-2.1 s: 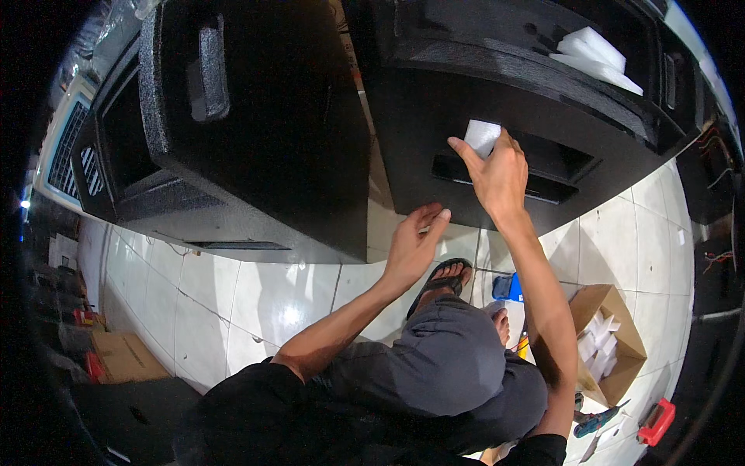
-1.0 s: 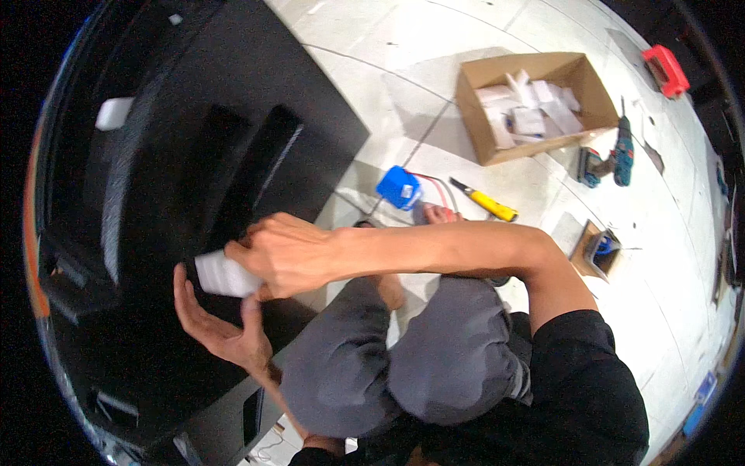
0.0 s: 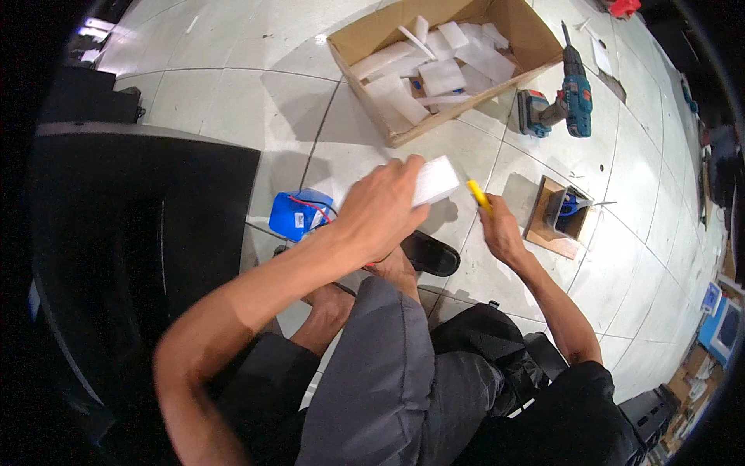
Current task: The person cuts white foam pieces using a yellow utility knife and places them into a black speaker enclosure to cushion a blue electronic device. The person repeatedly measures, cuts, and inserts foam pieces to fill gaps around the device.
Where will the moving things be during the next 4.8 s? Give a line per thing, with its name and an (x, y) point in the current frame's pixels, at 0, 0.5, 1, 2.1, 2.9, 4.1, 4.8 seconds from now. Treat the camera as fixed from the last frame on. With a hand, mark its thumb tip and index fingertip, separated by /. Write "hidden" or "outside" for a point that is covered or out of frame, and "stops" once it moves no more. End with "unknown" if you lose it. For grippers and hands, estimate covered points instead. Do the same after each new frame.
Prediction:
white foam block: (433, 182) (468, 168) (468, 164) (460, 163) (460, 164) (459, 164) (466, 162)
yellow utility knife: (478, 195) (508, 204) (501, 202) (495, 201) (491, 194) (484, 201) (479, 195)
left hand: (422, 205)/(415, 165) (457, 185)/(451, 167) (461, 179)/(455, 158) (455, 180)/(448, 161) (454, 178)/(448, 162) (452, 178)/(447, 160) (469, 176)/(459, 154)
right hand: (479, 209)/(482, 198) (502, 223)/(509, 212) (491, 218)/(499, 217) (479, 220)/(488, 219) (476, 215)/(486, 217) (471, 219)/(479, 221) (473, 218)/(478, 216)

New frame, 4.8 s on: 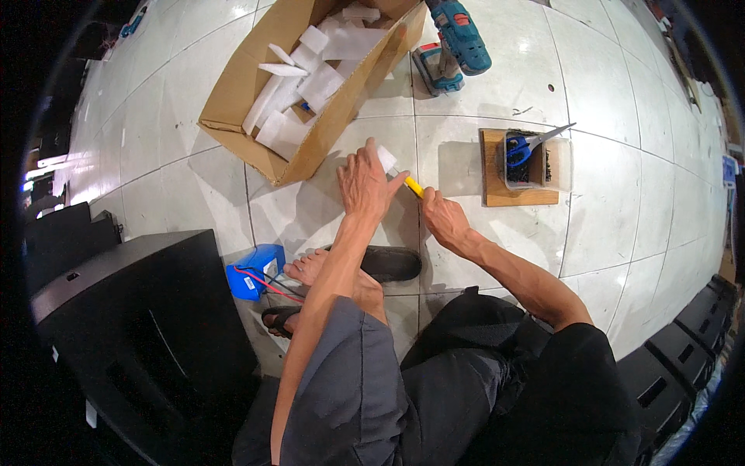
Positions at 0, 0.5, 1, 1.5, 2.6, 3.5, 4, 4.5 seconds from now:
white foam block: (385, 158) (381, 161) (174, 167) (182, 184) (170, 422) (173, 424) (173, 418) (169, 423)
yellow utility knife: (413, 185) (411, 179) (417, 126) (433, 174) hidden hidden hidden hidden
left hand: (397, 171)/(375, 154) (392, 167)/(369, 148) (212, 130)/(173, 133) (205, 167)/(165, 145) (172, 422)/(146, 395) (184, 415)/(157, 420) (185, 415)/(176, 410) (172, 408)/(172, 421)
right hand: (427, 206)/(432, 202) (422, 197)/(431, 192) (422, 146)/(429, 133) (440, 190)/(446, 175) (195, 412)/(179, 384) (184, 405)/(154, 388) (172, 400)/(152, 377) (193, 404)/(164, 395)

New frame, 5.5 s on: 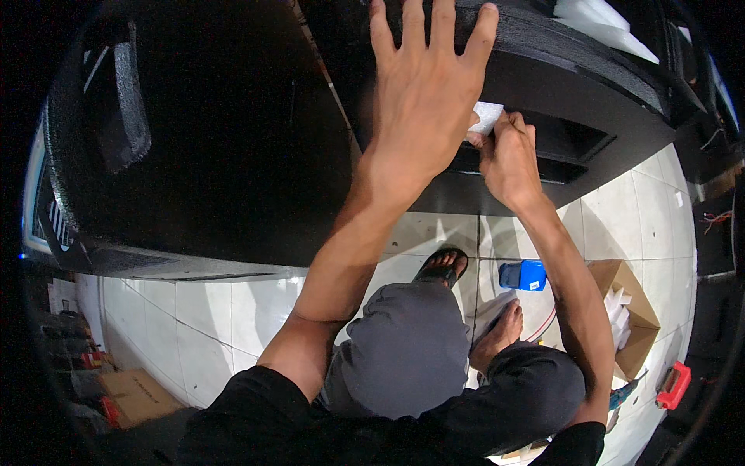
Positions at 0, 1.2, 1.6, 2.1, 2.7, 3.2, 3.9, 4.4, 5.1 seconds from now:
white foam block: (485, 118) (487, 123) (487, 123) (487, 123) (487, 123) (487, 123) (461, 238) (474, 265) hidden
left hand: (477, 102)/(493, 7) (478, 148)/(509, 78) (487, 178)/(512, 140) (467, 173)/(493, 132) (479, 193)/(461, 160) (476, 242)/(474, 230) (462, 235)/(459, 219) (479, 276)/(464, 251) (510, 293)/(522, 243)
right hand: (479, 140)/(494, 118) (562, 220)/(577, 201) (559, 233)/(574, 216) (535, 235)/(548, 215) (491, 171)/(517, 144) (478, 128)/(503, 114) (466, 284)/(485, 237) (557, 331)/(563, 325) (533, 344)/(527, 348)

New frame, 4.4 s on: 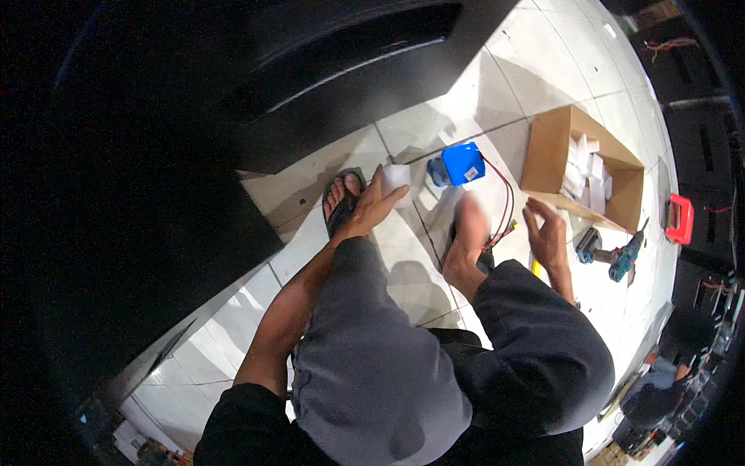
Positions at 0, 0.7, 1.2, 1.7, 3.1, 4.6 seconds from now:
white foam block: (396, 181) hidden hidden hidden hidden (382, 209)
blue battery pack with wires: (458, 165) (458, 165) (461, 183) (434, 224) (396, 246) (337, 38)
left hand: (408, 188)/(382, 168) (452, 194)/(438, 132) (465, 199)/(443, 149) (439, 239)/(443, 187) (403, 276)/(431, 184) (277, 27)/(332, 36)
right hand: (527, 214)/(532, 204) (510, 229)/(506, 235) (642, 160)/(626, 131) (258, 20)/(267, 27) (427, 55)/(402, 82) (442, 23)/(431, 51)

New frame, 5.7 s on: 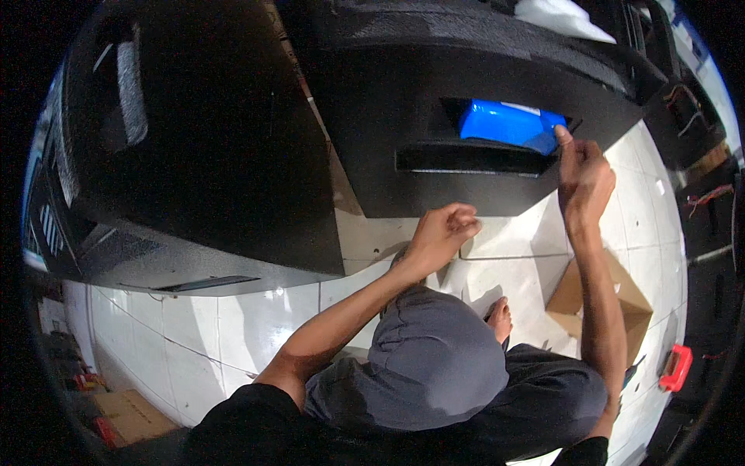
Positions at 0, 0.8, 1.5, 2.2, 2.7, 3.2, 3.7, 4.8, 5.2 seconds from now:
white foam block: (453, 277) (453, 232) (450, 156) (457, 139) (455, 131) (451, 111) (451, 121) (441, 120) (441, 120)
left hand: (477, 230)/(469, 214) (444, 297)/(465, 266) (447, 201)/(437, 121) (455, 180)/(433, 115) (450, 166)/(426, 123) (440, 101)/(458, 17) (430, 108)/(454, 24) (429, 115)/(448, 26) (435, 119)/(446, 25)
right hand: (562, 132)/(570, 154) (543, 134)/(559, 154) (449, 231)/(470, 167) (444, 188)/(468, 158) (442, 171)/(466, 153) (454, 152)/(453, 145) (532, 134)/(557, 130) (466, 153)/(502, 113) (485, 160)/(506, 124)

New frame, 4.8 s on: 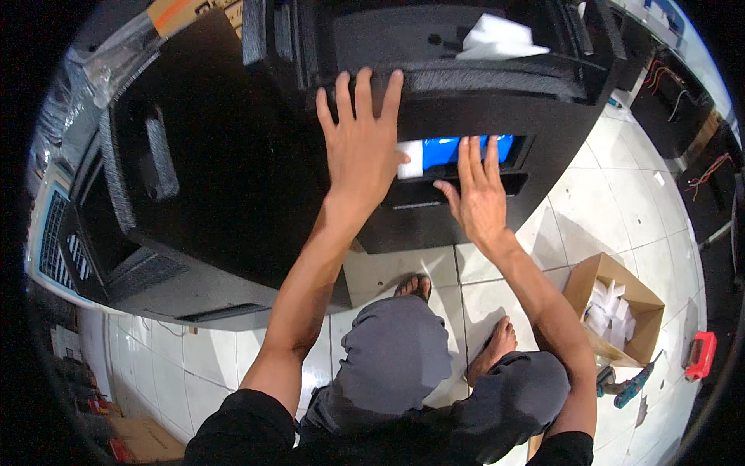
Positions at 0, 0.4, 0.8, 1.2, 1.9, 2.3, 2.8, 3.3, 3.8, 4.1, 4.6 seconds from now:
white foam block with blue pen lines: (501, 33) (501, 33) (501, 33) (498, 35) outside (531, 134) (535, 182) (523, 167) stops
left hand: (400, 154)/(397, 76) (405, 157)/(397, 75) (483, 27)/(463, 10) (487, 31)/(478, 21) outside (475, 133)/(491, 129) (489, 200)/(492, 169) (472, 195)/(483, 147) (471, 192)/(483, 147) unknown
right hand: (440, 183)/(465, 141) (456, 187)/(471, 151) (513, 233)/(524, 211) (531, 261)/(542, 242) (548, 240)/(556, 223) (548, 170)/(548, 150) (531, 203)/(549, 211) (513, 187)/(528, 192) (513, 185)/(531, 202) stops

